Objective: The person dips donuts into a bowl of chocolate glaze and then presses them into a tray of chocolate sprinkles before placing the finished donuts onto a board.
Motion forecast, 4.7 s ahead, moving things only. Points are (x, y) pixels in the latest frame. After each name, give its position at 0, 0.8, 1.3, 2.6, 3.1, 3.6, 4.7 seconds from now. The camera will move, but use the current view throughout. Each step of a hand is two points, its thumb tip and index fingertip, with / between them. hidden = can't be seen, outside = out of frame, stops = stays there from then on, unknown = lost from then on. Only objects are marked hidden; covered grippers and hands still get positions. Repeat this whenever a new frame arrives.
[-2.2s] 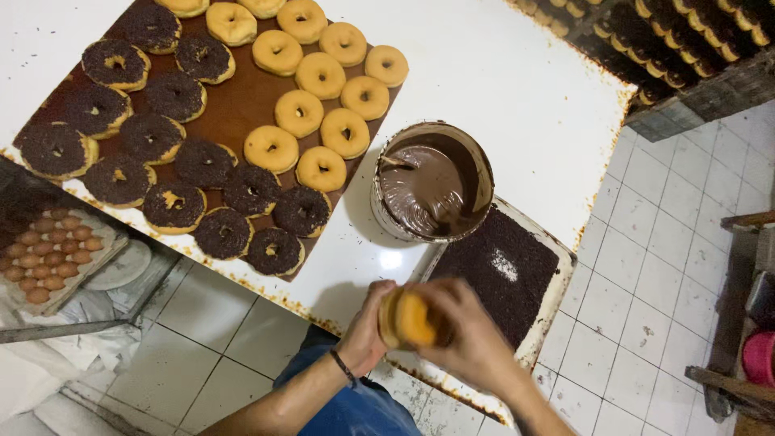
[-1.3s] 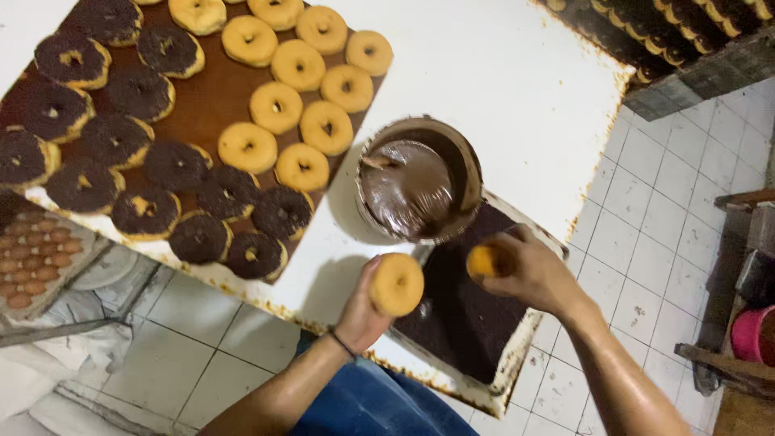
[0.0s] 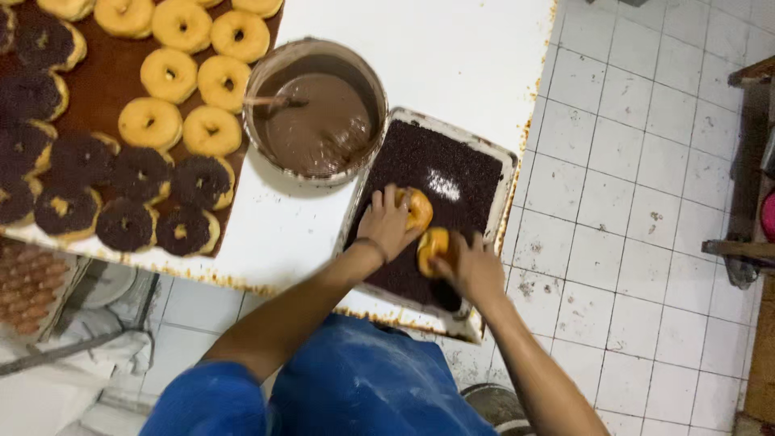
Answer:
ring donut: (412, 210) (418, 235) (410, 265) outside (133, 101) (92, 71) (92, 71)
ring donut: (435, 252) (431, 281) (497, 288) (67, 117) stops
ring donut: (150, 124) (150, 124) (150, 124) (150, 124) (150, 124) (150, 124) (336, 306)
ring donut: (168, 75) (168, 75) (168, 75) (168, 75) (168, 75) (152, 106) (349, 331)
left hand: (416, 234)/(410, 199) (414, 246)/(421, 233) (413, 248)/(411, 238) (132, 196)/(151, 181) (118, 212)/(144, 208) (152, 185)/(155, 179) (327, 273)/(350, 265)
right hand: (434, 263)/(456, 237) (427, 296)/(435, 269) (518, 294)/(506, 281) (174, 161)/(172, 153) (230, 108)/(229, 97) (233, 132)/(228, 103) (340, 337)/(362, 269)

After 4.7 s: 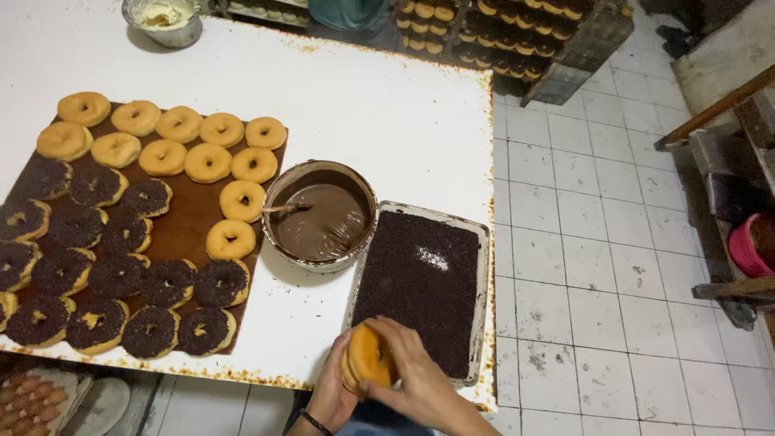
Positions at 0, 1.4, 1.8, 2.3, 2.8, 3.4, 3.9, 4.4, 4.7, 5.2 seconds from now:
ring donut: (351, 367) (310, 328) (367, 302) (437, 327) (423, 313) (383, 329) (395, 314) (405, 308) (395, 306) (241, 358)
ring donut: (369, 356) (326, 219) (366, 288) (523, 289) (475, 316) (435, 301) (440, 325) (473, 310) (475, 300) (208, 267)
left hand: (340, 336)/(359, 327) (280, 313)/(304, 306) (348, 285)/(364, 276) (410, 310)/(430, 296) (405, 287)/(428, 279) (379, 345)/(376, 323) (392, 331)/(390, 318) (402, 324)/(403, 314) (386, 307)/(386, 310) (191, 379)/(210, 363)
right hand: (360, 388)/(371, 322) (347, 241)/(361, 224) (376, 307)/(376, 274) (474, 286)/(484, 258) (452, 291)/(466, 266) (429, 330)/(428, 301) (430, 345)/(432, 320) (477, 298)/(472, 285) (509, 292)/(488, 286) (267, 255)/(249, 249)

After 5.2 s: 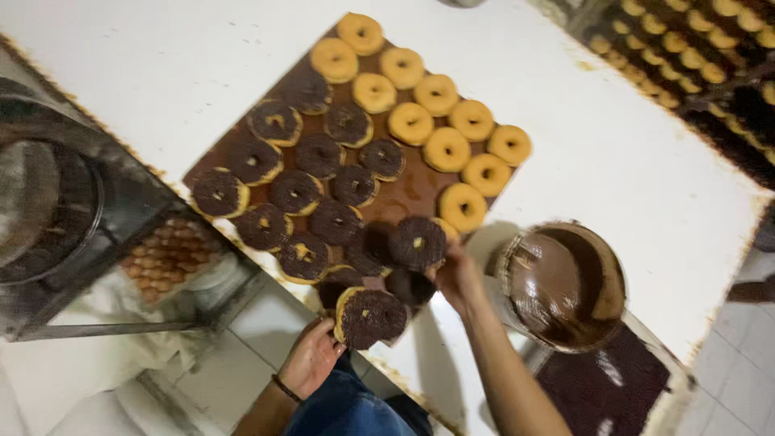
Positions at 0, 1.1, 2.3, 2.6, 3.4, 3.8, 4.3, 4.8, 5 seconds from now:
ring donut: (369, 317) (436, 184) (418, 164) stops
ring donut: (418, 242) (393, 197) stops
ring donut: (447, 231) (447, 231) (430, 342) (514, 413) (457, 341) (489, 340) (552, 401) (580, 430) (537, 361)
ring donut: (461, 207) (461, 207) outside outside (519, 241) (579, 321) outside (633, 397) (559, 405)
left hand: (331, 315)/(348, 309) (360, 230)/(370, 229) (428, 336)/(440, 307) (512, 378)/(530, 374) (427, 307)/(456, 309) (463, 311)/(491, 307) (538, 377)/(561, 370) (576, 411)/(575, 393) (553, 376)/(533, 346)
right hand: (444, 244)/(429, 228) (463, 189)/(467, 180) outside/(606, 412) outside/(569, 405) (513, 265)/(533, 216) (588, 350)/(577, 306) outside/(620, 435) (624, 387)/(638, 374) (564, 402)/(583, 388)

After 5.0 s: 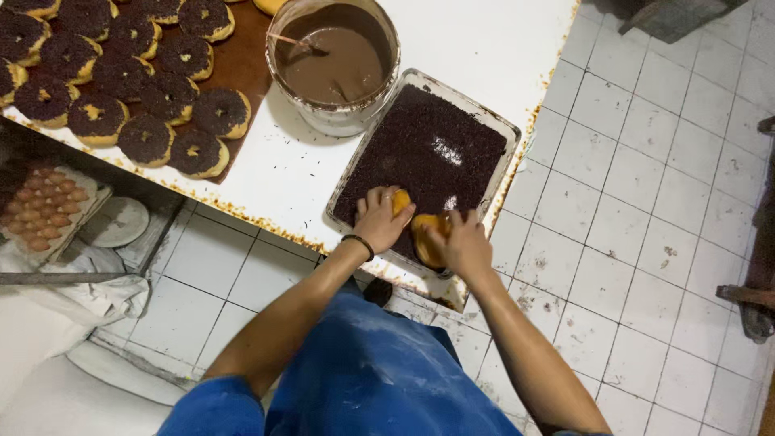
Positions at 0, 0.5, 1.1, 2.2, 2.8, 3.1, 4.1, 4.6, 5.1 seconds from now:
ring donut: (397, 202) (392, 210) (420, 187) (211, 175) (326, 86) (310, 84) (269, 53) stops
ring donut: (429, 239) (432, 228) (473, 224) (309, 121) (253, 88) stops
ring donut: outside outside outside outside outside outside (329, 7) outside (262, 189)
ring donut: (268, 4) (268, 4) (268, 4) (268, 4) (268, 4) (268, 4) (268, 4) outside (263, 242)
left hand: (412, 210)/(397, 193) (387, 219)/(385, 209) (416, 182)/(417, 180) (170, 169)/(193, 161) (204, 72)/(227, 77) (142, 154)/(164, 155) unknown
right hand: (428, 232)/(448, 218) (430, 251)/(431, 226) (497, 239)/(483, 224) (342, 103)/(339, 107) (342, 85)/(346, 78) (323, 69)/(334, 71) (335, 6)/outside outside (252, 226)/(277, 196)

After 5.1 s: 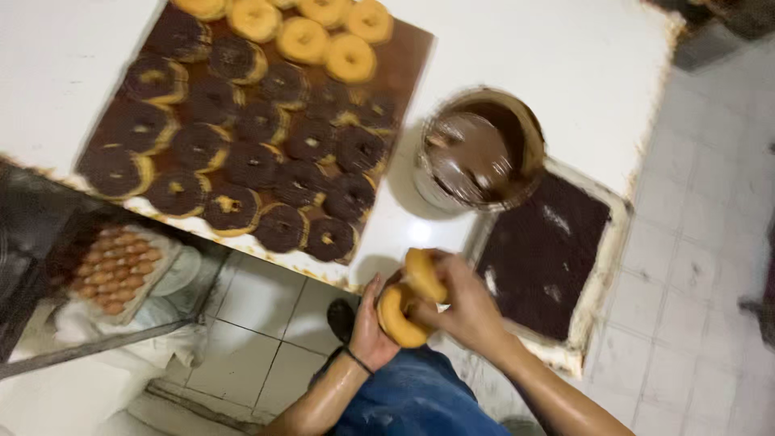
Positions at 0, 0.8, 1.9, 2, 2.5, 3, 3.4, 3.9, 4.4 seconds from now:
ring donut: (425, 275) (471, 148) (530, 247) (572, 235) (545, 301) (555, 307) (578, 324) (630, 313) (598, 161)
ring donut: (402, 315) (408, 308) (498, 278) (509, 281) (531, 262) (553, 251) (568, 271) (563, 286) (457, 269)
left hand: (376, 280)/(406, 274) (365, 290)/(400, 271) (475, 243)/(503, 244) (475, 250)/(503, 252) (523, 260)/(524, 242) (530, 273)/(532, 254) (534, 284)/(534, 271) (539, 298)/(536, 290) (412, 260)/(428, 258)
right hand: (413, 310)/(429, 276) (467, 173)/(472, 127) (516, 253)/(538, 228) (543, 242)/(563, 228) (542, 299)/(564, 294) (533, 323)/(541, 297) (570, 337)/(565, 315) (631, 326)/(623, 319) (616, 177)/(610, 174)

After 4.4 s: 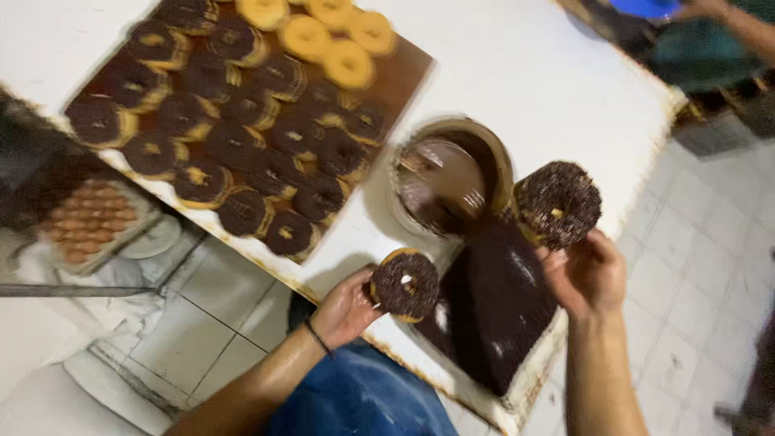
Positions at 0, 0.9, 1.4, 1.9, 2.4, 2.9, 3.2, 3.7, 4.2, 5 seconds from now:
ring donut: (558, 205) (405, 109) (402, 86) stops
ring donut: (404, 285) (321, 126) (442, 84) (421, 59) stops
ring donut: (346, 64) (346, 64) (389, 92) (323, 87) (357, 265) (389, 258) (382, 263) (461, 287) (484, 352) (481, 310)
ring donut: (371, 33) (371, 33) (371, 33) (397, 38) (365, 247) (450, 174) (454, 180) (489, 303) (541, 363) (538, 287)
left hand: (370, 269)/(386, 270) (300, 153)/(316, 146) (393, 100)/(386, 84) (305, 84)/(331, 82) (350, 246)/(373, 238) (369, 238)/(393, 237) (364, 245)/(387, 247) (443, 263)/(465, 266) (465, 323)/(488, 324) (463, 327)/(468, 311)
right hand: (581, 228)/(576, 224) (434, 112)/(426, 109) (478, 101)/(471, 92) (407, 62)/(422, 43) (371, 301)/(364, 255) (446, 207)/(464, 166) (449, 206)/(459, 175) (482, 325)/(487, 286) (516, 341)/(534, 319) (514, 309)/(523, 288)

